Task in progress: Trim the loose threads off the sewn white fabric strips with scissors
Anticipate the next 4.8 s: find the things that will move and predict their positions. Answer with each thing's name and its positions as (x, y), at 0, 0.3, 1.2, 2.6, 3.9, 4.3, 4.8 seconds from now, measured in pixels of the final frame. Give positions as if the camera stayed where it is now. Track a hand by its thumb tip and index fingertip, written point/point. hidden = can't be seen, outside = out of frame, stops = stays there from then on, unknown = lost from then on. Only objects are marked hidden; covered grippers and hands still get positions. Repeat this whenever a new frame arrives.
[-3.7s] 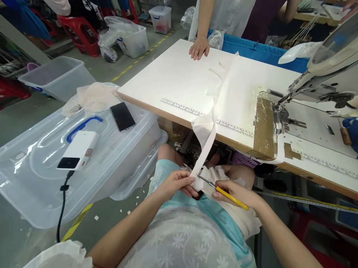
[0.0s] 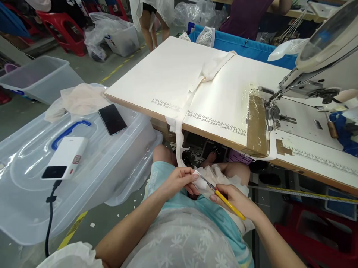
yellow and red handled scissors: (219, 194) (219, 193) (218, 189) hidden (213, 198) (210, 196) (214, 202)
sewn white fabric strip: (180, 127) (180, 126) (180, 122) (237, 220) (227, 219) (220, 214) (211, 187)
sewn white fabric strip: hidden hidden hidden (208, 120) (215, 123) (213, 123) (217, 107)
left hand: (203, 175)/(198, 181) (203, 175)/(198, 181) (205, 181)/(201, 183) (195, 182)/(191, 182) (195, 194)/(191, 195) (193, 190)/(188, 193) (188, 176)/(189, 173)
right hand: (208, 198)/(222, 200) (208, 196)/(225, 199) (206, 191)/(213, 194) unknown

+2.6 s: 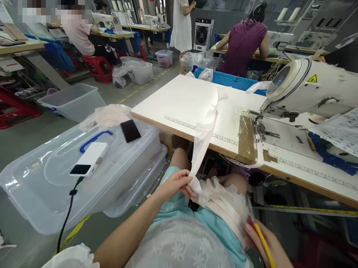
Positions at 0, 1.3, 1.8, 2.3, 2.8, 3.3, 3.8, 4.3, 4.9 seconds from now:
yellow and red handled scissors: hidden (212, 197) (209, 196) (213, 202) (226, 207) (229, 196) (223, 189) (218, 189) (223, 191)
sewn white fabric strip: (229, 208) (221, 208) (216, 205) (209, 187) hidden hidden hidden hidden hidden
sewn white fabric strip: (206, 130) (211, 133) (210, 133) (213, 122) (212, 123) (213, 122) (209, 131) (209, 132) (210, 134)
left hand: (196, 176)/(192, 180) (196, 186)/(192, 191) (194, 184)/(189, 190) (190, 176)/(191, 176) (209, 166)/(202, 167) (202, 158)/(203, 168) (187, 176)/(188, 189) (191, 177)/(194, 183) (198, 173)/(195, 177)

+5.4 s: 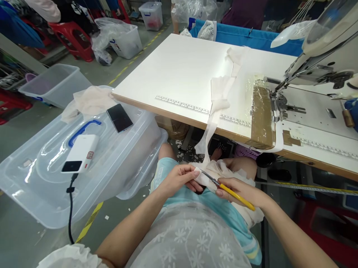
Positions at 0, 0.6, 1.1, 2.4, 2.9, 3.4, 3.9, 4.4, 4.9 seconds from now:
yellow and red handled scissors: (223, 187) (221, 187) (218, 187) hidden hidden (220, 188) (219, 186) (216, 183) (230, 200)
sewn white fabric strip: (215, 118) (214, 119) (215, 120) (242, 156) (231, 191) (228, 200) (228, 198) (227, 194) hidden
left hand: (202, 171)/(199, 178) (201, 172)/(198, 178) (201, 173)/(197, 180) (227, 57)/(224, 75) (199, 167)/(196, 169) (197, 173)/(196, 178) (198, 172)/(196, 179) (198, 169)/(197, 172) (195, 144)/(194, 148)
right hand: (214, 193)/(227, 193) (210, 191)/(225, 193) (207, 189)/(224, 191) unknown

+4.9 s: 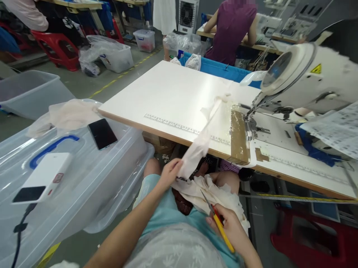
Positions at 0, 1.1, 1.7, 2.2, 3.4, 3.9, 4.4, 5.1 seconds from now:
yellow and red handled scissors: (216, 219) (214, 206) (211, 207) (208, 205) (254, 213) hidden hidden (202, 201)
sewn white fabric strip: (204, 138) (183, 131) (182, 131) (183, 131) (174, 157) (231, 204) (216, 207) (205, 213)
sewn white fabric strip: hidden hidden hidden hidden hidden (193, 94) (193, 127) (197, 127)
left hand: (182, 161)/(181, 165) (197, 190)/(194, 197) (192, 188)/(191, 195) (193, 190)/(189, 197) (166, 119)/(165, 113) (172, 119)/(170, 121) (184, 183)/(182, 185) (180, 189)/(179, 195)
right hand: (205, 216)/(216, 221) (205, 211)/(213, 214) (200, 212)/(216, 212) (198, 207)/(214, 209) (238, 210)/(238, 206) unknown

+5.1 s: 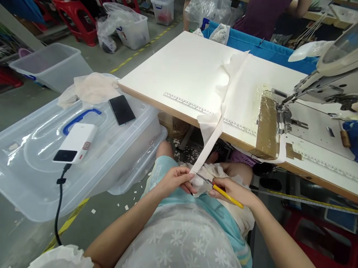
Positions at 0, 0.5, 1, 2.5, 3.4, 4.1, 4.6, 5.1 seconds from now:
yellow and red handled scissors: (216, 188) (216, 186) (215, 185) (226, 193) (221, 191) (229, 186) (263, 214) (300, 245)
sewn white fabric strip: (221, 112) (222, 112) (223, 111) (200, 115) (199, 113) (202, 112) (215, 145) (234, 191)
left hand: (197, 174)/(194, 179) (197, 172)/(193, 179) (196, 172)/(194, 177) (211, 175)/(206, 180) (208, 171)/(200, 177) (220, 161)/(215, 161) unknown
right hand: (206, 192)/(220, 193) (206, 189)/(224, 190) (206, 186)/(221, 188) (217, 197)/(225, 201) (210, 191)/(224, 195) (216, 182)/(221, 186) unknown

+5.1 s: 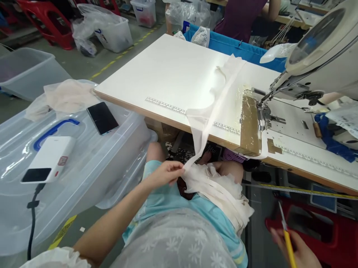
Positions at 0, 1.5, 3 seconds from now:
yellow and red handled scissors: (286, 234) (204, 191) (215, 195)
sewn white fabric strip: (211, 113) (208, 121) (182, 118)
left hand: (189, 171)/(185, 176) (189, 180)/(184, 188) (199, 179)/(192, 185)
right hand: (273, 223)/(272, 227) (195, 193)/(210, 192) (207, 200)/(216, 205)

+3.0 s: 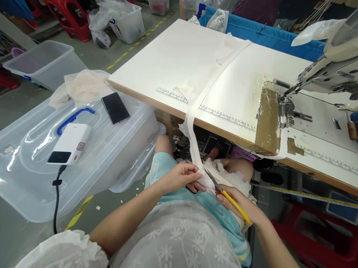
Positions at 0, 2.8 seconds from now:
yellow and red handled scissors: (223, 192) (263, 220)
sewn white fabric strip: (193, 110) (221, 198)
left hand: (207, 174)/(199, 180) (197, 174)/(193, 175)
right hand: (214, 196)/(223, 202) (254, 217)/(252, 220)

